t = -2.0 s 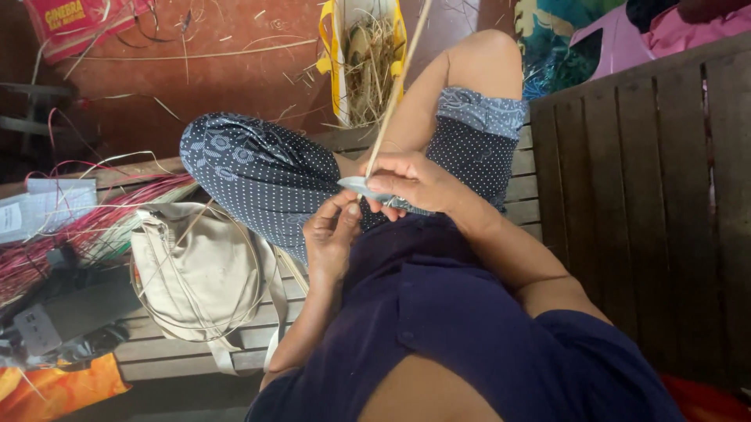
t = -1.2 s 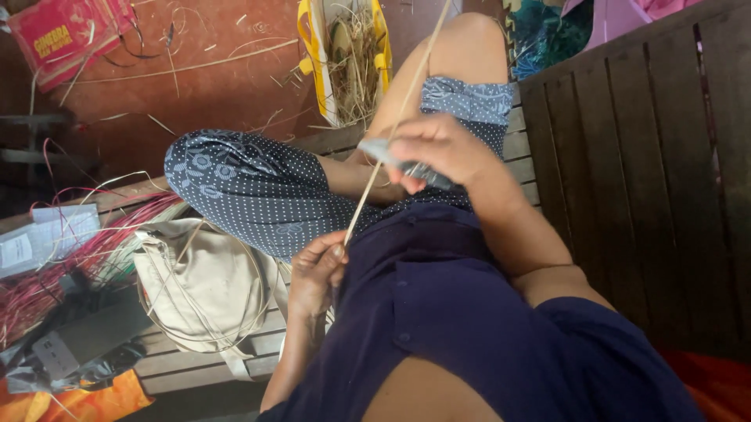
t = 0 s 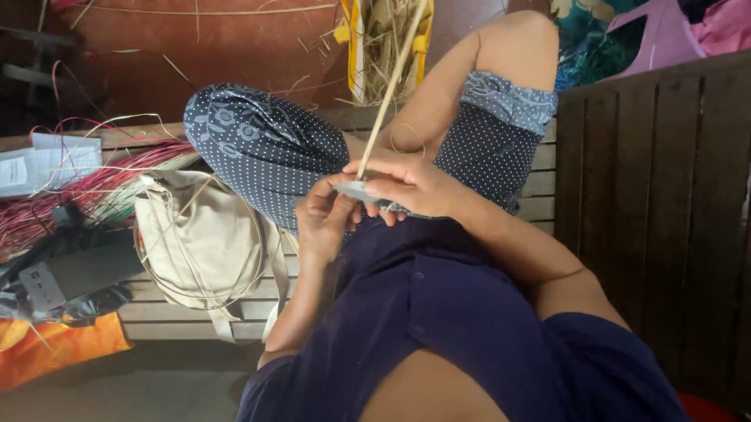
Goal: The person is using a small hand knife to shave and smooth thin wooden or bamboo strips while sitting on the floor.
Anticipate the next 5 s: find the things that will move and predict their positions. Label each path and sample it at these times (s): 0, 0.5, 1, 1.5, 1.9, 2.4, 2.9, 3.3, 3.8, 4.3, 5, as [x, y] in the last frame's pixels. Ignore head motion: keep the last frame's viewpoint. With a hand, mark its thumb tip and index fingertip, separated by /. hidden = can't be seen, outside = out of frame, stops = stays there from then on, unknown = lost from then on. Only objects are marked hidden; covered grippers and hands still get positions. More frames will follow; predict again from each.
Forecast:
small knife with dark handle: [380, 199] [399, 188] [406, 151] [470, 72] [398, 197] [373, 168] [412, 123] [372, 199] [377, 198] [403, 170] [431, 95]
thin bamboo strip: [380, 117] [406, 120] [389, 122] [365, 127] [347, 129] [317, 133] [383, 111] [374, 121] [374, 124] [394, 128] [366, 147]
left hand: [351, 190]/[352, 182] [353, 222]/[354, 215] [340, 236]/[343, 230] [322, 235]/[323, 226] [213, 193]/[208, 187] [290, 156]/[291, 161] [327, 194]/[332, 178] [342, 193]/[346, 187] [344, 209]/[346, 203] [345, 225]/[347, 217] [307, 248]/[311, 240]
right hand: [373, 185]/[350, 167] [389, 171]/[377, 184] [396, 130]/[385, 142] [461, 41]/[451, 37] [385, 182]/[364, 171] [365, 148]/[346, 108] [400, 96]/[394, 106] [361, 181]/[337, 174] [364, 184]/[344, 187] [389, 154]/[381, 170] [419, 77]/[411, 81]

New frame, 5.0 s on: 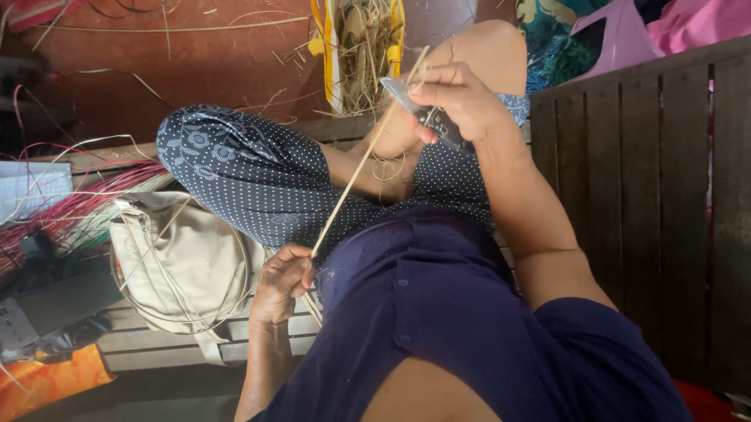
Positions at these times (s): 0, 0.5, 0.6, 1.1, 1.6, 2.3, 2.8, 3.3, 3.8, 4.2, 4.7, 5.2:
small knife with dark handle: [425, 113] [436, 89] [400, 147] [364, 227] [380, 204] [419, 139] [453, 72] [358, 219] [372, 197] [367, 218] [375, 206] [382, 199]
thin bamboo strip: [364, 162] [312, 163] [318, 157] [363, 153] [374, 156] [367, 180] [310, 174] [344, 168] [358, 157] [360, 157] [363, 156] [367, 162]
left hand: [307, 261]/[310, 253] [291, 266]/[296, 256] [303, 255]/[306, 241] [337, 229]/[336, 225] [340, 243]/[339, 233] [313, 280]/[312, 269] [288, 264]/[283, 256] [332, 215]/[329, 210] [341, 228]/[338, 218] [339, 226]/[336, 220] [340, 239]/[338, 228] [342, 251]/[341, 240]
right hand: [413, 97]/[406, 100] [427, 75]/[421, 64] [384, 135]/[378, 130] [352, 216]/[327, 209] [369, 190]/[351, 194] [412, 121]/[409, 130] [444, 28]/[435, 40] [349, 203]/[321, 195] [360, 185]/[341, 191] [357, 205]/[331, 201] [363, 191]/[343, 191] [372, 180]/[351, 180]

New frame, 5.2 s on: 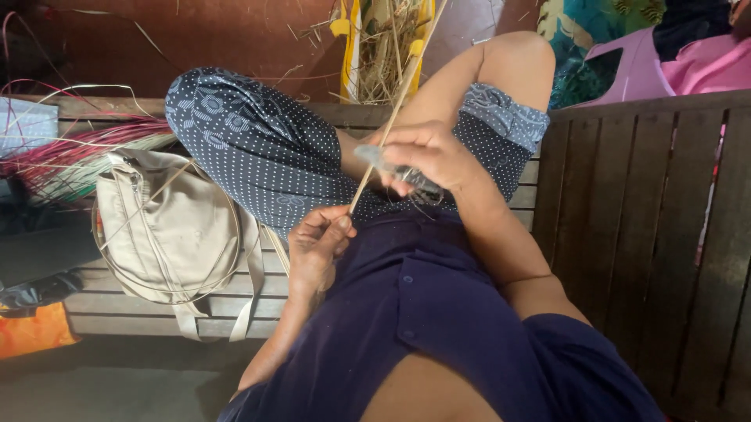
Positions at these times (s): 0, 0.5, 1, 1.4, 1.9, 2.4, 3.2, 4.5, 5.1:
small knife with dark handle: [400, 171] [444, 106] [478, 32] [390, 172] [377, 162] [432, 80] [373, 179] [377, 180] [392, 158]
thin bamboo strip: [387, 129] [391, 139] [321, 130] [340, 105] [370, 120] [362, 139] [368, 118] [368, 122] [371, 128]
left hand: [348, 221]/[348, 210] [333, 245]/[334, 234] [302, 244]/[301, 235] [326, 175]/[333, 170] [335, 178]/[337, 178] [308, 225]/[306, 219] [338, 184]/[343, 174] [338, 193]/[342, 181] [335, 213]/[342, 199]
right hand: [392, 150]/[369, 146] [435, 87]/[423, 86] outside/[459, 3] [370, 148]/[346, 129] [369, 143]/[353, 145] [428, 55]/[420, 55] [364, 163]/[341, 157] [369, 166]/[344, 154] [383, 142]/[361, 136]

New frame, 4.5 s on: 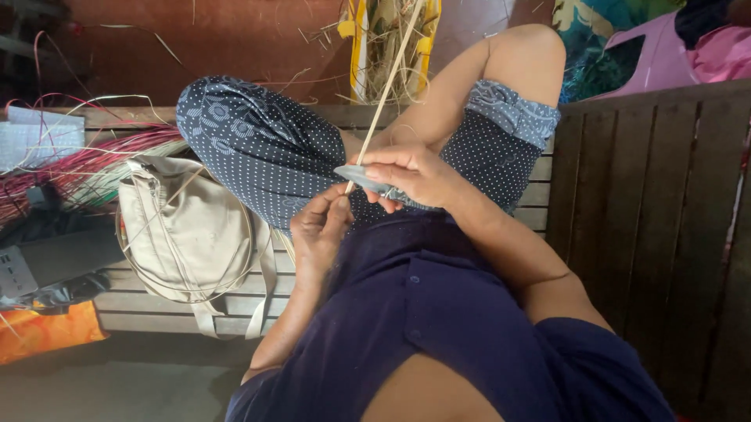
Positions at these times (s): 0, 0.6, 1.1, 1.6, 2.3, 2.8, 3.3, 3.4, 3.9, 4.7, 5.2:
small knife with dark handle: [381, 186] [396, 164] [426, 105] [428, 74] [380, 172] [403, 145] [375, 183] [378, 177] [405, 156] [370, 182] [389, 157]
thin bamboo strip: [371, 129] [374, 135] [376, 141] [319, 120] [365, 124] [373, 141] [361, 142] [366, 141] [369, 158] [357, 139] [356, 157]
left hand: [343, 200]/[347, 188] [341, 220]/[348, 206] [322, 245]/[329, 233] [304, 230]/[304, 215] [346, 163]/[345, 164] [349, 185]/[349, 186] [346, 176]/[344, 179] [347, 180]/[345, 181] [339, 205]/[336, 205] [341, 183]/[338, 186] [337, 207]/[334, 209]
right hand: [373, 174]/[348, 162] [386, 149]/[364, 143] [415, 85]/[401, 79] [416, 40]/[409, 37] [366, 156]/[349, 152] [392, 124]/[378, 127] [365, 165]/[345, 159] [366, 161]/[353, 164] [388, 136]/[381, 147] [358, 168]/[351, 173] [372, 137]/[363, 139]

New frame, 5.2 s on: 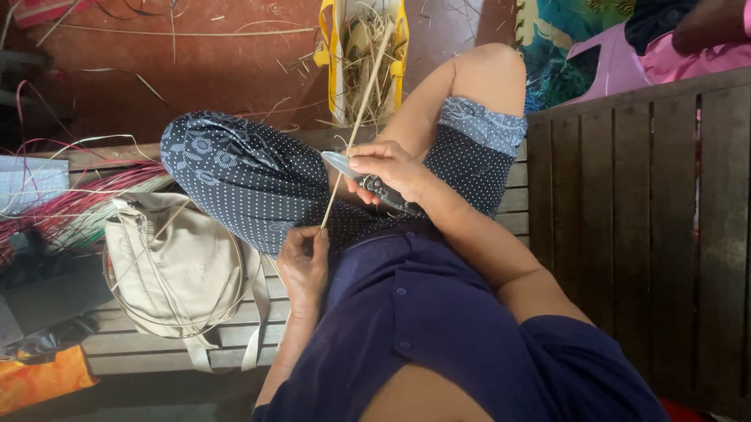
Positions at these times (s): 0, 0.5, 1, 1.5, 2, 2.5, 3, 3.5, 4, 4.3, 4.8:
small knife with dark handle: [368, 182] [355, 196] [374, 169] [411, 103] [360, 192] [356, 196] [375, 171] [386, 112] [362, 186] [356, 207] [360, 199]
thin bamboo strip: [337, 184] [334, 184] [324, 210] [258, 237] [310, 174] [335, 165] [347, 173] [320, 194] [312, 165] [328, 165] [338, 166]
left hand: [323, 234]/[320, 236] [318, 219]/[316, 221] [309, 242]/[306, 245] [244, 280]/[242, 278] [304, 212]/[306, 211] [328, 203]/[330, 204] [329, 228]/[331, 230] [299, 255]/[299, 251] [307, 211]/[306, 199] [321, 206]/[325, 198] [327, 213]/[328, 203]
right hand: [351, 165]/[342, 167] [340, 182]/[329, 186] [359, 151]/[353, 150] [396, 70]/[394, 65] [344, 175]/[322, 164] [343, 183]/[330, 181] [361, 152]/[352, 159] [373, 92]/[363, 89] [342, 167]/[319, 145] [339, 192]/[315, 182] [341, 186]/[340, 204]

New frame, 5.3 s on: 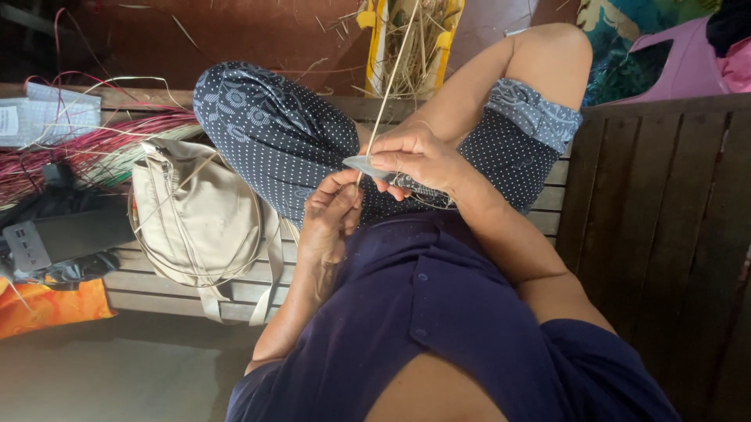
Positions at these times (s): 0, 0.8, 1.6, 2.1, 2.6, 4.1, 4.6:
small knife with dark handle: [393, 177] [397, 161] [428, 110] [482, 35] [457, 109] [396, 169] [416, 160]
thin bamboo strip: [373, 134] [376, 130] [378, 146] [329, 160] [342, 123] [377, 139] [371, 169]
left hand: [353, 189]/[357, 175] [352, 194]/[357, 178] [344, 225]/[346, 211] [309, 240]/[312, 227] [331, 184]/[341, 172] [348, 193]/[356, 182] [338, 219]/[344, 206]
right hand: [374, 159]/[371, 176] [381, 145]/[374, 160] [412, 89]/[400, 87] outside/[457, 5] [446, 71]/[437, 61] [390, 153]/[363, 146] [413, 140]/[384, 134]

